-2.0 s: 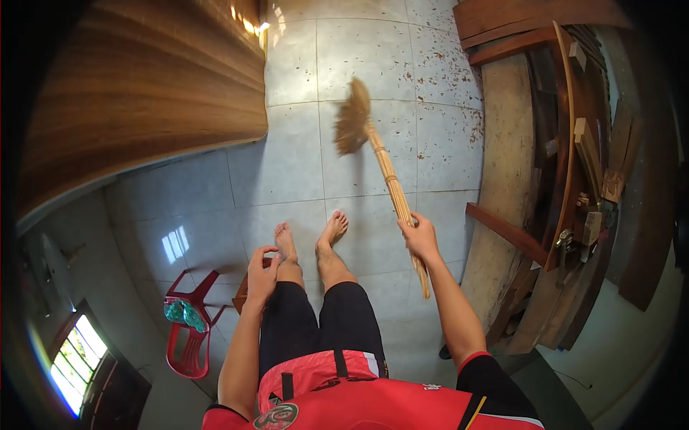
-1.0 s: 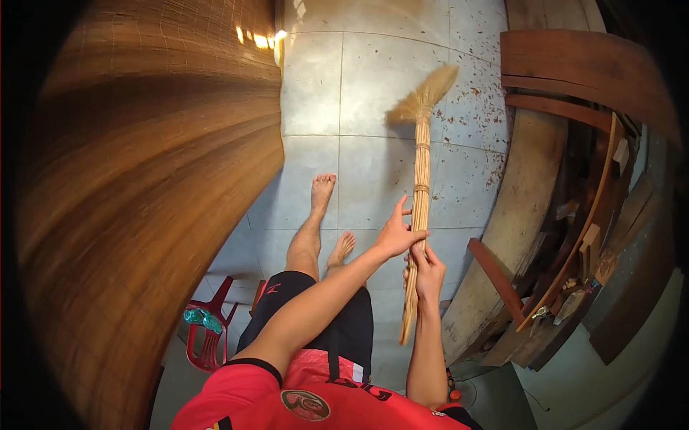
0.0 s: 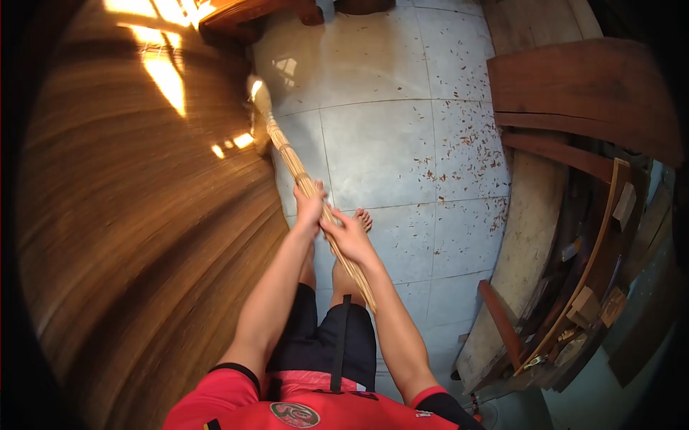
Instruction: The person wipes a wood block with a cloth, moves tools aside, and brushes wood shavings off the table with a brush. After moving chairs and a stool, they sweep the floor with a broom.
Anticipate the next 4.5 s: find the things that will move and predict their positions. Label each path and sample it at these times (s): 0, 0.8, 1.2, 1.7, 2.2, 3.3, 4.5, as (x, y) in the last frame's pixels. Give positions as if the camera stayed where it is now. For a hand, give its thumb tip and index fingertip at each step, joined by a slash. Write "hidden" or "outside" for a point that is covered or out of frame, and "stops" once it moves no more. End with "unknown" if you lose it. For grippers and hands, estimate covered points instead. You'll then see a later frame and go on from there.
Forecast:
straw broom: (289, 157) (275, 69) (390, 100) (400, 28) (473, 34) outside (480, 53)
left hand: (325, 192)/(305, 179) (298, 115)/(281, 101) (377, 147)/(372, 119) (400, 67)/(382, 50) (463, 83)/(447, 48) outside (432, 48)/(437, 38)
right hand: (322, 222)/(324, 210) (286, 130)/(295, 125) (350, 139)/(347, 143) (402, 65)/(393, 68) (471, 76)/(454, 78) outside (432, 21)/(421, 26)

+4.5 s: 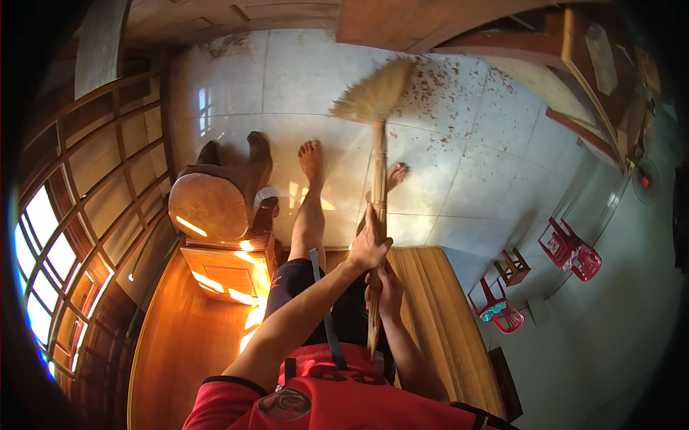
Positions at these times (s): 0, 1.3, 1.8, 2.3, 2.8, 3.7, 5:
straw broom: (379, 156) (449, 186) (470, 187) (477, 153) (489, 152) (465, 250) (472, 266)
left hand: (389, 242)/(364, 205) (457, 228)/(443, 218) (481, 242)/(451, 220) (470, 184)/(454, 157) (477, 197)/(461, 165) (443, 267)/(442, 237) (457, 297)/(458, 275)
right hand: (382, 269)/(376, 259) (464, 255)/(463, 244) (493, 273)/(483, 263) (493, 210)/(486, 211) (498, 227)/(489, 216) (467, 267)/(456, 269) (456, 312)/(445, 307)

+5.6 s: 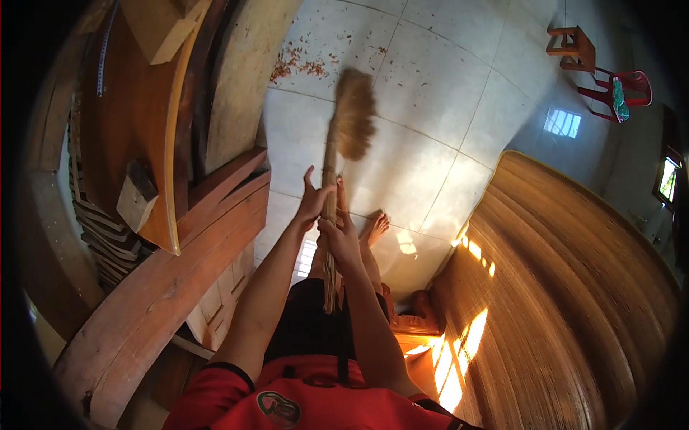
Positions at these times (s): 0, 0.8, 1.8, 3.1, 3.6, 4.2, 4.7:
straw broom: (331, 161) (503, 159) (385, 75) (375, 17) outside outside (465, 1)
left hand: (333, 187)/(313, 168) (536, 228)/(515, 204) (392, 94)/(358, 94) (378, 46)/(355, 54) (567, 45)/(535, 35) (464, 28)/(453, 31) (509, 39)/(488, 43)
right hand: (321, 221)/(328, 210) (538, 268)/(533, 251) (444, 123)/(425, 118) (414, 32)/(405, 31) (604, 75)/(583, 70) (508, 0)/(498, 4) (565, 56)/(561, 64)

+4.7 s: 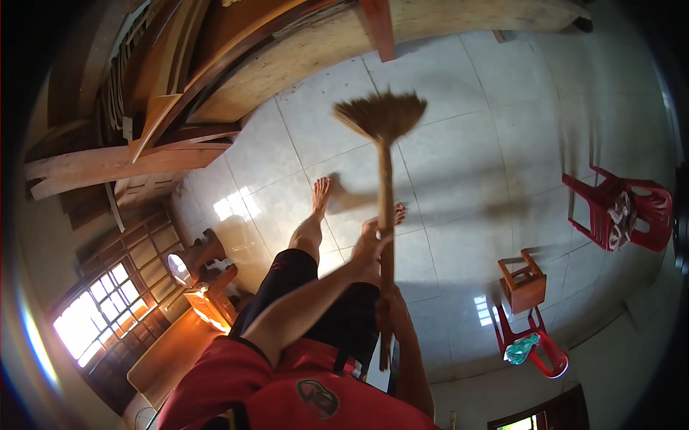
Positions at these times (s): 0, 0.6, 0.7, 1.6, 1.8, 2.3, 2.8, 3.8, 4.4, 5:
straw broom: (385, 183) (294, 136) (290, 136) (257, 152) (272, 167) (268, 141) (275, 188) (281, 189) (282, 169) (315, 112)
left hand: (389, 235)/(377, 221) (304, 150)/(308, 158) (302, 159)/(304, 162) (269, 179)/(268, 177) (289, 209)/(289, 202) (278, 162)/(277, 159) (288, 221)/(288, 217) (294, 215)/(294, 206) (286, 216)/(285, 202) (318, 149)/(329, 153)
right hand: (382, 292)/(379, 291) (302, 178)/(308, 185) (295, 188)/(301, 193) (264, 212)/(273, 213) (281, 248)/(292, 249) (275, 201)/(283, 207) (281, 261)/(290, 264) (264, 251)/(276, 257) (277, 268)/(278, 277) (330, 182)/(334, 196)

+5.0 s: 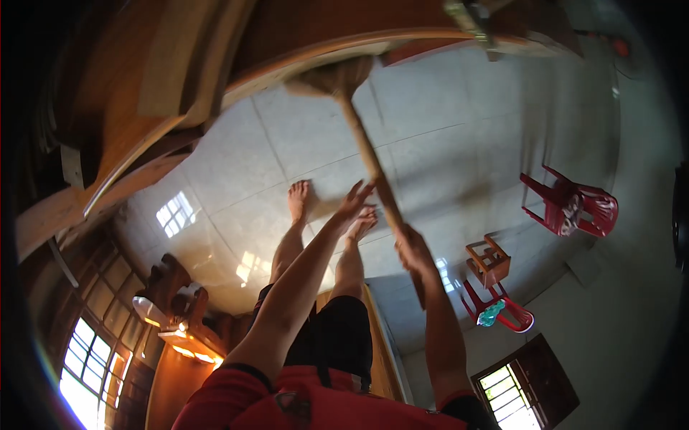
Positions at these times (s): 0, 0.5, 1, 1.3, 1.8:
straw broom: (363, 142) (538, 199) (531, 162) (451, 171) (232, 309)
left hand: (370, 187)/(364, 183) (353, 222)/(348, 215) (376, 375)/(363, 370) (389, 396)/(385, 392) (328, 380)/(331, 375)
right hand: (398, 228)/(395, 239) (538, 266)/(534, 264) (512, 181)/(511, 183) (468, 180)/(474, 184) (266, 312)/(277, 308)

